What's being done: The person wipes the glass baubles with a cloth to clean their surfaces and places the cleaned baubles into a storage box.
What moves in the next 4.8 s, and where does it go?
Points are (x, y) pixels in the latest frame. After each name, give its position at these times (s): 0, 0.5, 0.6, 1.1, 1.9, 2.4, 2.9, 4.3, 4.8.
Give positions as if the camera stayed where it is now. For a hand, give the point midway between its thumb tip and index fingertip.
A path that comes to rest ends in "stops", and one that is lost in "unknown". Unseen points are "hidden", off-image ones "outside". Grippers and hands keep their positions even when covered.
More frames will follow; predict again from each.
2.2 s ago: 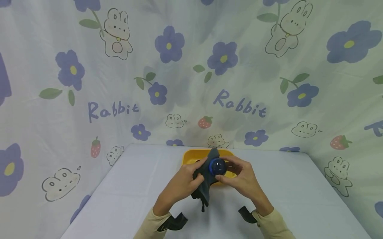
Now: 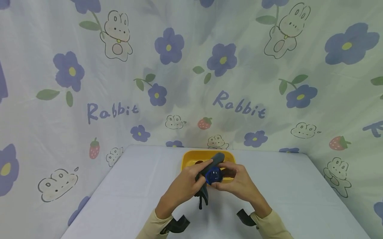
blue glass bauble: (214, 175) (216, 170) (217, 169) (220, 166) (220, 168) (215, 174) (214, 176) (220, 165) (221, 167)
right hand: (207, 177) (210, 172) (211, 170) (214, 167) (212, 170) (207, 177) (206, 178) (214, 167) (213, 168)

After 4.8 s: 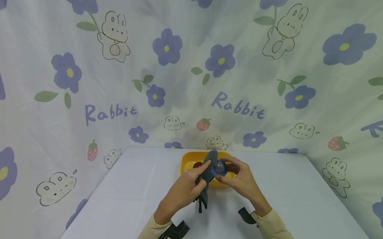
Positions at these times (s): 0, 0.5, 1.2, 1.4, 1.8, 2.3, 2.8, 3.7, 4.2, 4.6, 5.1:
blue glass bauble: (220, 168) (217, 174) (214, 176) (215, 174) (219, 168) (220, 165) (220, 167) (214, 176) (212, 175) (217, 170) (219, 167)
right hand: (212, 170) (208, 176) (207, 178) (209, 176) (213, 169) (214, 166) (213, 168) (207, 178) (207, 177) (211, 171) (214, 169)

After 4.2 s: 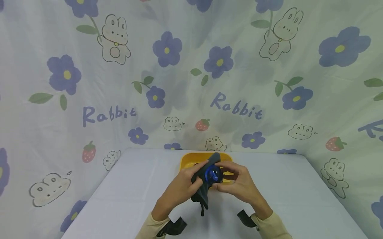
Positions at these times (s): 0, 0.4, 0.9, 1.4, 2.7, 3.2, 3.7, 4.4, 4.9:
blue glass bauble: (214, 175) (218, 170) (220, 167) (219, 169) (211, 178) (213, 174) (218, 167) (219, 168) (217, 172)
right hand: (209, 177) (212, 171) (215, 169) (212, 170) (205, 180) (207, 176) (212, 170) (213, 168) (209, 173)

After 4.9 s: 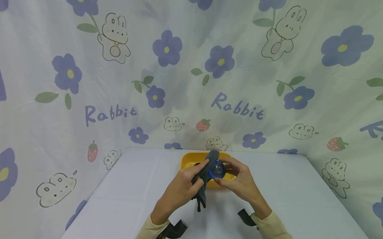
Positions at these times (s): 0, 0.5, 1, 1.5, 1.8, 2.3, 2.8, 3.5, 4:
blue glass bauble: (218, 171) (214, 176) (212, 175) (215, 171) (217, 169) (219, 167) (217, 171) (211, 177) (211, 175)
right hand: (210, 171) (206, 177) (206, 177) (210, 173) (212, 171) (213, 169) (209, 172) (204, 179) (205, 177)

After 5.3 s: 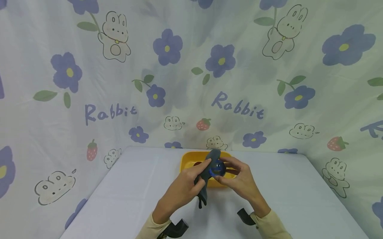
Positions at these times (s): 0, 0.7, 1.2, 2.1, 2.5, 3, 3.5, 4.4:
blue glass bauble: (218, 169) (215, 174) (216, 170) (219, 166) (218, 172) (214, 176) (213, 174) (218, 167)
dark gray zippered pouch: (205, 177) (204, 177) (204, 180) (205, 178) (205, 177) (203, 180) (201, 182) (201, 185)
left hand: (201, 170) (202, 169) (199, 169) (200, 170) (202, 171) (200, 170) (197, 170) (189, 169)
right hand: (211, 169) (208, 176) (210, 172) (213, 168) (209, 174) (206, 178) (206, 176) (211, 169)

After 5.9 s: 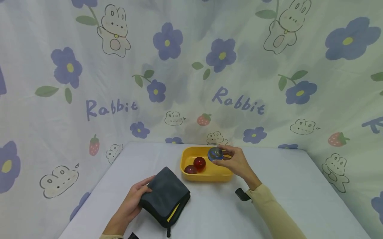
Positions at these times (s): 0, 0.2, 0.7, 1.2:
blue glass bauble: (215, 155) (214, 156) (213, 160) (212, 165)
right hand: (209, 156) (207, 158) (205, 162) (205, 166)

